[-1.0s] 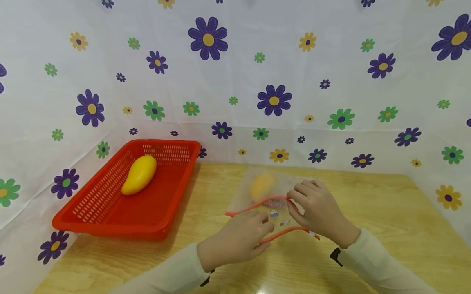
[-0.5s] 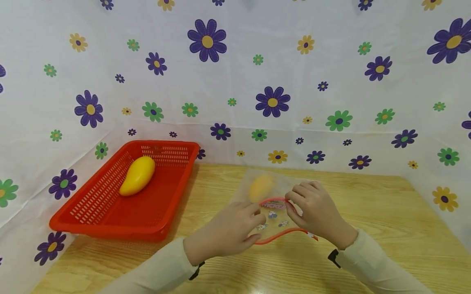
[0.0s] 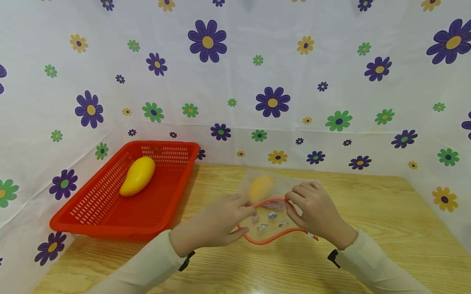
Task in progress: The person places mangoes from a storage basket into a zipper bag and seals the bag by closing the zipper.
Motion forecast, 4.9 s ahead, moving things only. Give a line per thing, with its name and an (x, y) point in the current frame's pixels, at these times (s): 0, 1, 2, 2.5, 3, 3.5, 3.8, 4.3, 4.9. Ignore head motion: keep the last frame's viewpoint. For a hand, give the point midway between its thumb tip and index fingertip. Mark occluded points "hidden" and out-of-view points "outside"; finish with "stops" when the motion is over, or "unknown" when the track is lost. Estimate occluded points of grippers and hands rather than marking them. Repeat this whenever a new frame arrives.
left hand: (244, 217) (221, 194) (205, 175) (196, 167) (187, 160) (178, 155) (174, 155) (170, 157) (165, 156)

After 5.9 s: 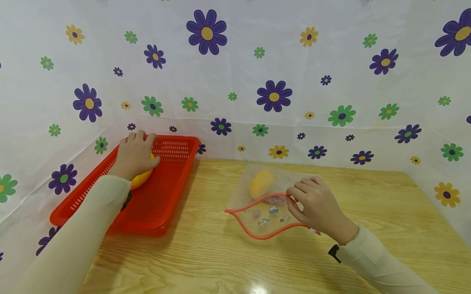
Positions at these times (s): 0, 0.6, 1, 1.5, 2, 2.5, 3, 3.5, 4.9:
yellow mango: (141, 176) (141, 176) (141, 176) (141, 176) (141, 176) (141, 176) (141, 176) (145, 165) (148, 165)
left hand: (156, 147) (152, 149) (151, 149) (150, 151) (149, 151) (149, 152) (147, 156) (144, 161) (148, 164)

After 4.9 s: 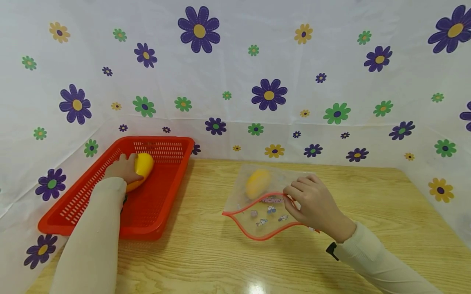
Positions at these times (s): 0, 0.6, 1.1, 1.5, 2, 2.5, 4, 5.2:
yellow mango: (138, 171) (141, 171) (141, 171) (145, 171) (145, 170) (150, 171) stops
left hand: (141, 166) (143, 166) (141, 168) (143, 168) (145, 171) (149, 172) (154, 169) (152, 175)

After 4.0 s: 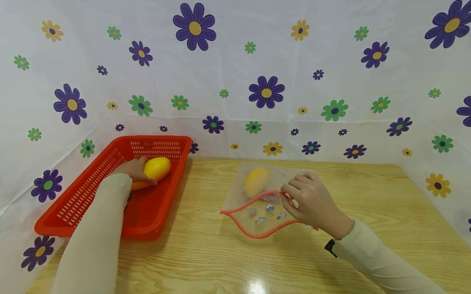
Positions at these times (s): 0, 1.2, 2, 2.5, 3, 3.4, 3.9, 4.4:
yellow mango: (151, 172) (150, 173) (150, 173) (150, 173) (148, 171) (148, 168) (146, 164) (148, 159)

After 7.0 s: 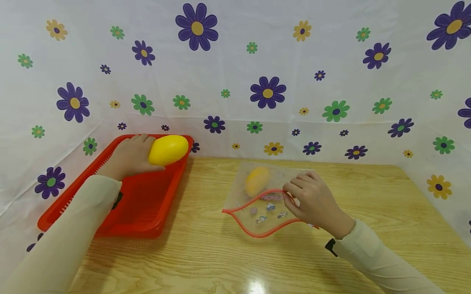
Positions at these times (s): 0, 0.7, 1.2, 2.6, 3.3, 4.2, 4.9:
yellow mango: (163, 151) (173, 155) (182, 162) (214, 193) (231, 204) (250, 224) (255, 223)
left hand: (160, 155) (169, 158) (178, 163) (207, 191) (220, 202) (238, 217) (242, 214)

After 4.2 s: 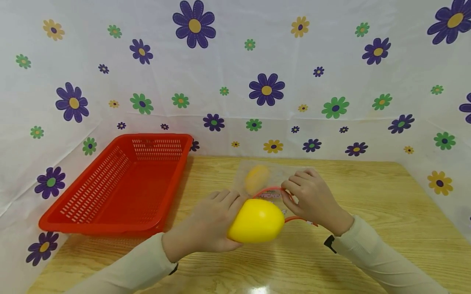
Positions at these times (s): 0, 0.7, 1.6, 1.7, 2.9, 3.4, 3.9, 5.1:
yellow mango: (249, 222) (254, 220) (257, 224) (258, 225) (254, 213) (255, 212) (258, 212) (263, 211)
left hand: (237, 215) (242, 212) (244, 217) (245, 218) (242, 209) (244, 208) (248, 208) (252, 206)

